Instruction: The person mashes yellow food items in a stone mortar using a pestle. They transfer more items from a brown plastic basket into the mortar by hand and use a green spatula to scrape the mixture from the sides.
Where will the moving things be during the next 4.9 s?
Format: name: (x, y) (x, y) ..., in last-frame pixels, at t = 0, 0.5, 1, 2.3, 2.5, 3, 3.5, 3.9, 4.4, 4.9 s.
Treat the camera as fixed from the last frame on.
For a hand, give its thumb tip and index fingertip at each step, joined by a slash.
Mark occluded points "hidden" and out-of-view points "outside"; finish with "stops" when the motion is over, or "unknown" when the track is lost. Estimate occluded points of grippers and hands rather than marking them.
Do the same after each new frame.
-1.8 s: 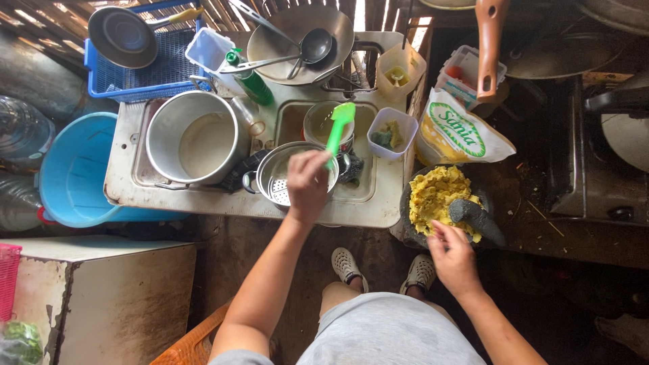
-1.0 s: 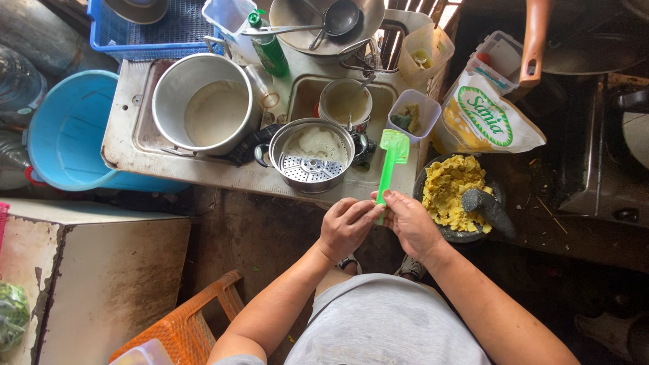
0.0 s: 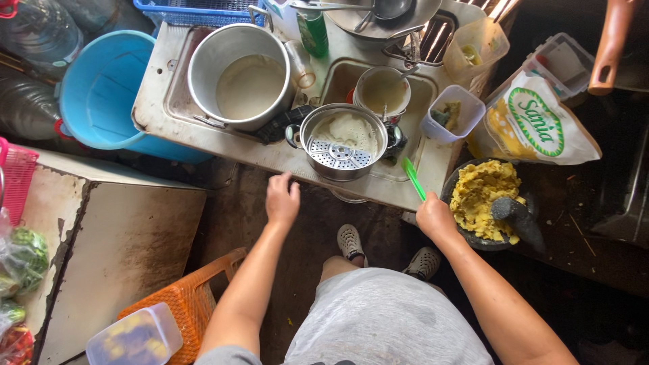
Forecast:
green plastic spatula: (415, 180) (430, 197) (418, 210) (329, 208) (315, 186) (304, 184) (331, 202) (319, 194) (324, 206) (327, 198)
dark checked cloth: (281, 126) (297, 119) (281, 149) (288, 169) stops
left hand: (296, 182)/(289, 171) (291, 135)/(284, 118) (289, 165)/(286, 160) (287, 181)/(291, 183) (281, 183)/(286, 185) (277, 182)/(281, 182) (277, 190)/(280, 188) (275, 203)/(278, 200) (286, 189)/(287, 185) (290, 221)/(292, 217)
right hand: (426, 203)/(429, 202) (439, 224)/(438, 222) (433, 233)/(431, 227) (352, 231)/(343, 211) (333, 206)/(329, 208) (323, 199)/(322, 207) (353, 219)/(350, 227) (342, 210)/(342, 202) (348, 219)/(345, 208) (353, 217)/(352, 205)

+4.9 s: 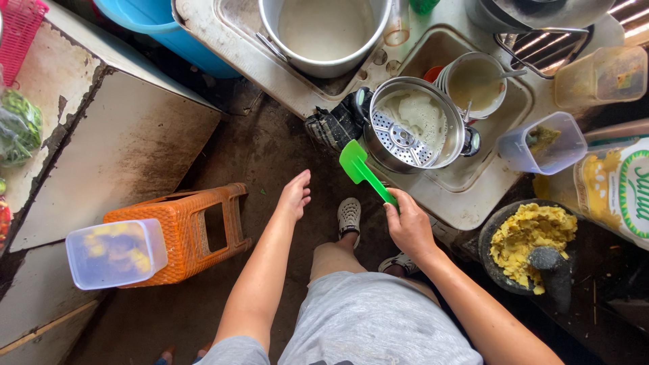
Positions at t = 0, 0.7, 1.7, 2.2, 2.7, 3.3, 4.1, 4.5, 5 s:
green plastic spatula: (366, 172) (497, 317) (502, 272) (581, 276) (546, 239) (555, 242) (541, 232) (537, 242) (532, 256)
left hand: (307, 174)/(309, 170) (319, 232)/(316, 227) (346, 228)/(341, 220) (348, 240)/(343, 232) (347, 253)/(341, 245) (349, 238)/(345, 231) (347, 237)/(343, 230) (345, 235)/(340, 229) (343, 232)/(339, 227)
right hand: (387, 204)/(390, 190) (489, 343)/(496, 330) (513, 299)/(505, 286) (602, 302)/(587, 291) (562, 258)/(553, 249) (573, 270)/(567, 259) (557, 260)/(553, 250) (554, 280)/(546, 256) (544, 292)/(542, 271)

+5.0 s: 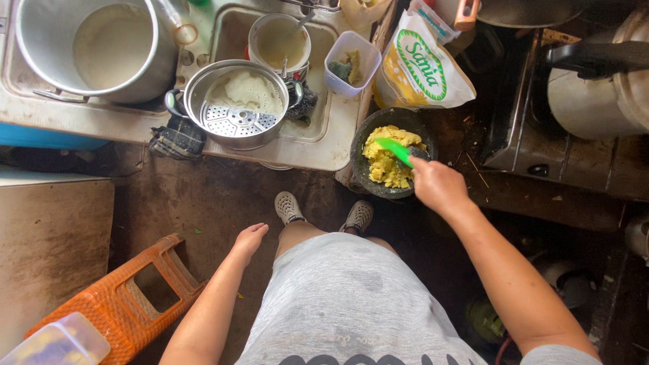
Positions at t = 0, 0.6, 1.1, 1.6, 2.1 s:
green plastic spatula: (396, 151) (402, 163) (372, 173) (339, 180) (339, 183)
gray stone pestle: (418, 156) (418, 156) (418, 156) (420, 159) (427, 131)
left hand: (266, 227)/(264, 224) (338, 201)/(339, 194) (377, 184)/(383, 189) (344, 187)/(350, 192) (344, 188)/(351, 194)
right hand: (418, 173)/(411, 158) (408, 186)/(411, 170) (419, 187)/(426, 175) (414, 180)/(434, 163) (421, 149)/(437, 124)

